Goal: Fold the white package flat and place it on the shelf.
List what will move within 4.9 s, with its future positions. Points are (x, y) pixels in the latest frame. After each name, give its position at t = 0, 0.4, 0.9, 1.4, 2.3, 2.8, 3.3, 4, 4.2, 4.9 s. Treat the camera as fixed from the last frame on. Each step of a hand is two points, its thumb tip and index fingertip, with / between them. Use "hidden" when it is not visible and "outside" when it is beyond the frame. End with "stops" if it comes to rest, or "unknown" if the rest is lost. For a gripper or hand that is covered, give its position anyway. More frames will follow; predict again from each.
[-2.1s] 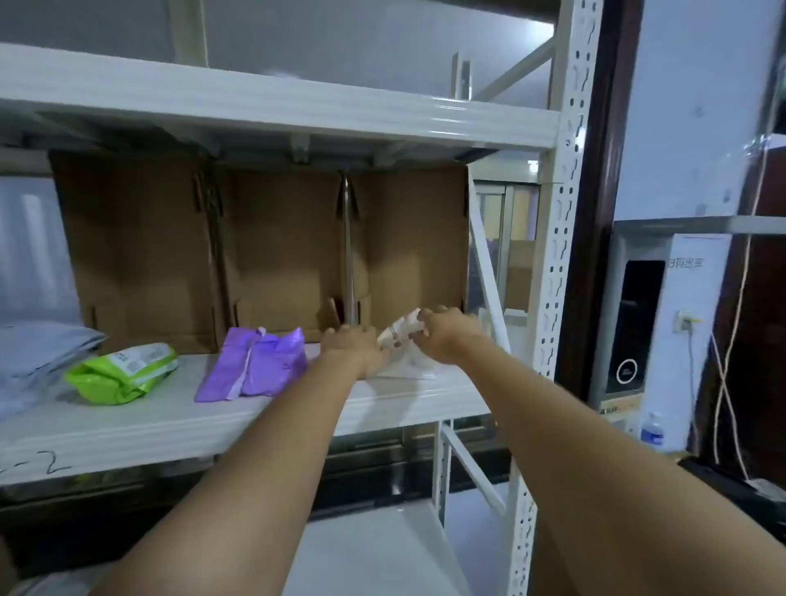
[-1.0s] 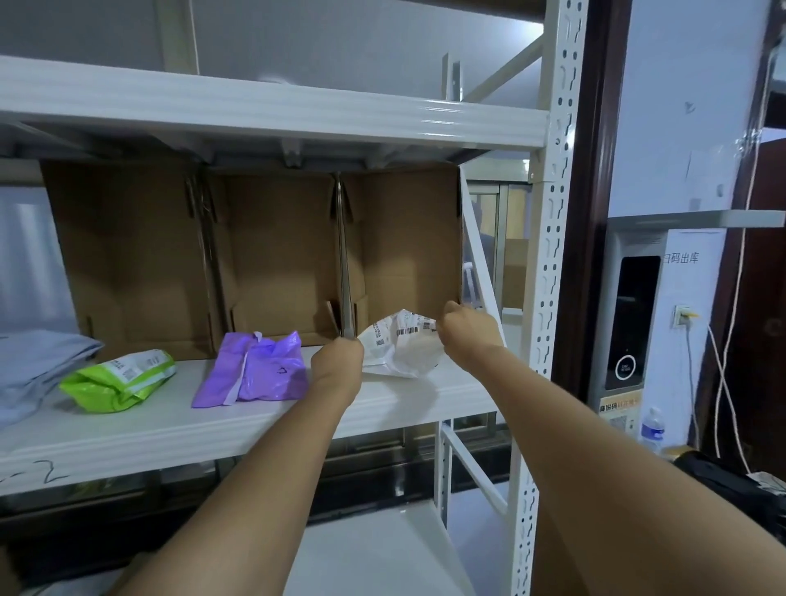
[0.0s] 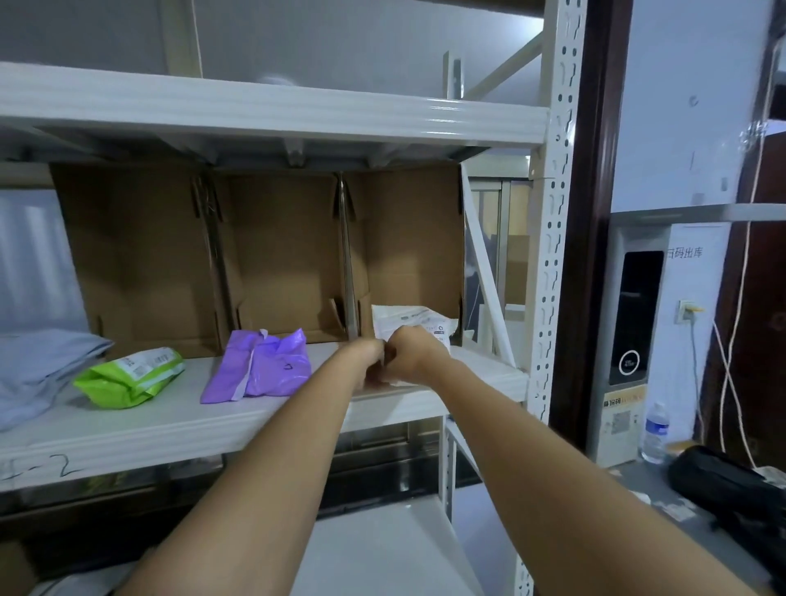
white plastic mailer package: (411, 329) (385, 347) (385, 350) (385, 345) (386, 362) (379, 358) (370, 348) (393, 344) (398, 365) (393, 374)
left hand: (382, 360)/(392, 363) (353, 363)/(362, 359) (346, 369)/(361, 359) (339, 367)/(350, 359) (341, 360)/(342, 358) (328, 352)/(332, 348) (311, 347)/(315, 348) (336, 359)/(342, 357) (353, 371)/(354, 370) (388, 355)/(392, 354)
right hand: (374, 373)/(393, 372) (426, 329)/(438, 341) (442, 369)/(439, 382) (437, 373)/(444, 379) (454, 344)/(459, 361) (437, 356)/(439, 365) (432, 342)/(433, 343) (446, 312)/(450, 316) (439, 305)/(438, 315) (379, 339)/(385, 337)

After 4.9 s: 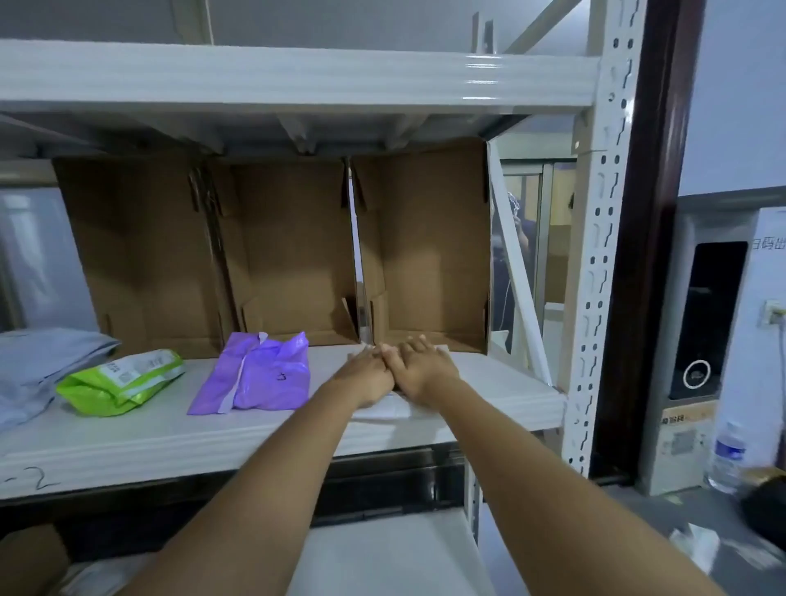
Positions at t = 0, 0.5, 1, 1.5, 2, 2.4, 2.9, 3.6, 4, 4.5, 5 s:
white plastic mailer package: (403, 387) (396, 382) (395, 384) (396, 384) (396, 383) (399, 388) (398, 391) (396, 373) (397, 372) (412, 371) (453, 404)
left hand: (397, 366)/(404, 364) (389, 374)/(389, 348) (392, 375)/(388, 352) (393, 378)/(388, 362) (385, 374)/(371, 362) (398, 358)/(400, 341) (389, 367)/(367, 355) (389, 391)/(376, 363) (376, 373)/(348, 365) (434, 405)/(397, 368) (421, 369)/(447, 389)
right hand: (386, 348)/(396, 344) (385, 354)/(393, 347) (386, 359)/(391, 352) (386, 361)/(391, 357) (390, 362)/(424, 358) (390, 346)/(392, 344) (395, 359)/(421, 349) (385, 396)/(387, 364) (422, 367)/(440, 366) (442, 349)/(451, 352) (400, 327)/(408, 342)

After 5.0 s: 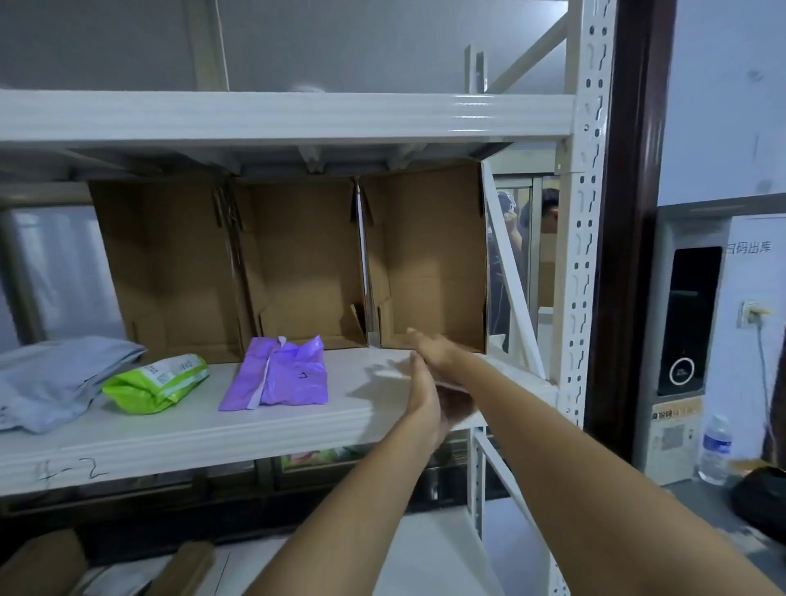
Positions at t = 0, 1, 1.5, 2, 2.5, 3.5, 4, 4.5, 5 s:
white plastic mailer package: (457, 396) (403, 381) (402, 379) (408, 385) (406, 387) (403, 380) (401, 370) (404, 377) (401, 383)
left hand: (428, 364)/(451, 383) (411, 381)/(404, 367) (407, 377)/(390, 363) (388, 364)/(386, 363) (425, 355)/(411, 359) (405, 379)/(390, 365) (392, 374)/(384, 360) (393, 352)/(391, 355) (406, 371)/(399, 366)
right hand: (408, 327)/(415, 342) (412, 368)/(416, 366) (410, 371)/(422, 357) (421, 364)/(433, 362) (389, 343)/(394, 349) (419, 350)/(431, 348) (408, 369)/(420, 359) (405, 343)/(411, 354) (389, 345)/(388, 353)

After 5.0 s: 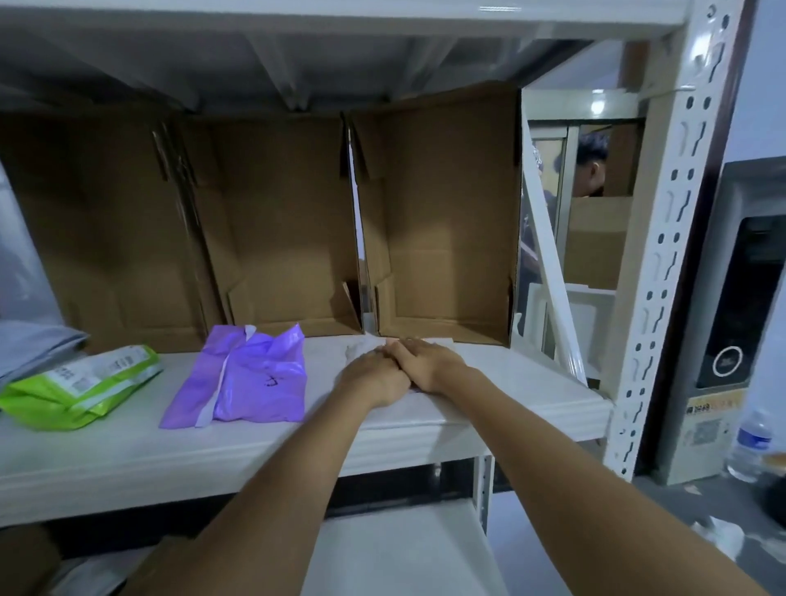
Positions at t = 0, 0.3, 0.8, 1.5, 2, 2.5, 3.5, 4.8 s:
left hand: (410, 369)/(401, 361) (398, 352)/(370, 340) (397, 378)/(373, 356) (387, 378)/(371, 357) (406, 371)/(394, 351) (395, 366)/(369, 355) (400, 381)/(377, 358) (375, 399)/(369, 377)
right hand: (388, 337)/(388, 343) (402, 345)/(422, 339) (406, 343)/(429, 342) (415, 372)/(426, 354) (398, 358)/(405, 351) (407, 359)/(433, 353) (411, 345)/(435, 336) (424, 389)/(426, 378)

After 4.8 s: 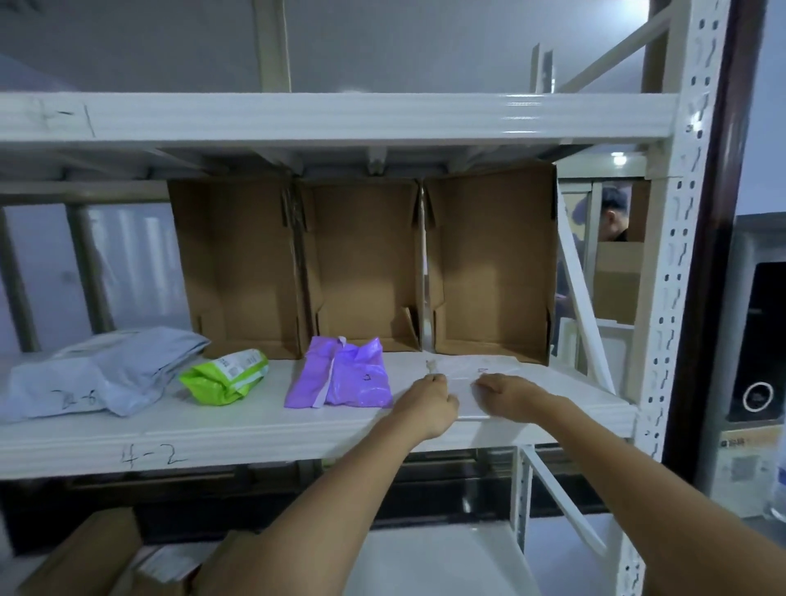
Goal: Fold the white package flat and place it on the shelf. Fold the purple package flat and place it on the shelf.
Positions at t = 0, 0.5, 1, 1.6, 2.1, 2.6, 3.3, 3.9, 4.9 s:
white plastic mailer package: (476, 385) (493, 386) stops
purple plastic mailer package: (341, 374) (341, 374) (343, 375) (343, 374) (340, 377) (345, 384) (350, 388) (351, 381) (348, 367)
left hand: (448, 391)/(438, 379) (283, 376)/(278, 376) (287, 406)/(283, 405) (282, 399)/(279, 399) (277, 393)/(271, 395) (280, 401)/(282, 403) (309, 353)/(311, 360) (304, 344)/(301, 346) (297, 326)/(296, 329)
right hand: (481, 390)/(480, 384) (391, 374)/(395, 364) (391, 391)/(399, 398) (388, 391)/(397, 397) (390, 397)/(402, 397) (413, 409)/(416, 402) (372, 350)/(377, 360) (380, 341)/(385, 341) (403, 323)/(398, 328)

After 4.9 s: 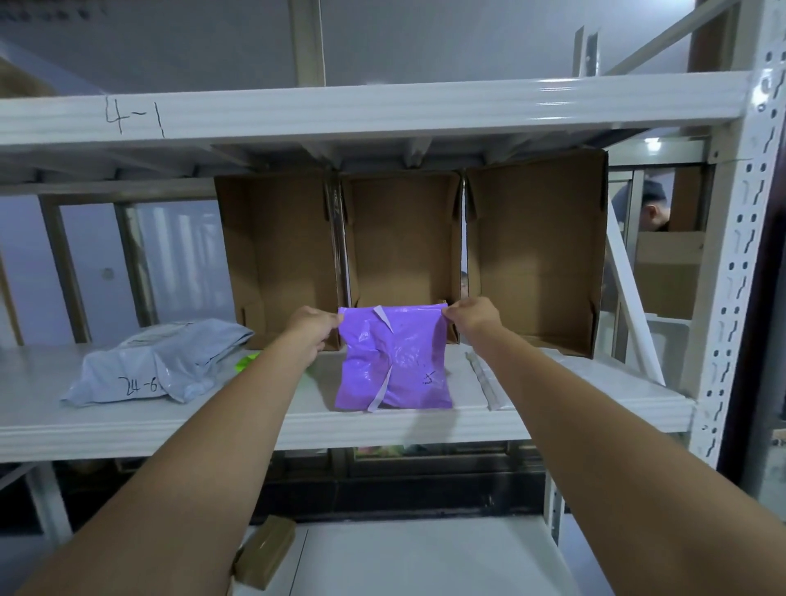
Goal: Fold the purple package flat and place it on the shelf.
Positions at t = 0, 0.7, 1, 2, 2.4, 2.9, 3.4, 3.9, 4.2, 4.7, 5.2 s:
purple plastic mailer package: (393, 358) (391, 361) (394, 375) (395, 377) stops
left hand: (344, 317)/(342, 320) (343, 322)/(343, 325) (334, 317)/(338, 323) (398, 372)/(392, 352) (398, 376)/(395, 370) (400, 378)/(397, 380) (402, 375)/(398, 384) (383, 364)/(369, 361) (379, 366)/(374, 361) (381, 368)/(390, 369) (393, 373)/(391, 380)
right hand: (448, 314)/(445, 319) (443, 319)/(440, 324) (447, 311)/(442, 321) (383, 349)/(390, 349) (380, 349)/(390, 363) (381, 351)/(392, 379) (379, 353)/(392, 379) (406, 358)/(419, 358) (414, 358)/(424, 362) (392, 347)/(398, 367) (394, 356)/(399, 380)

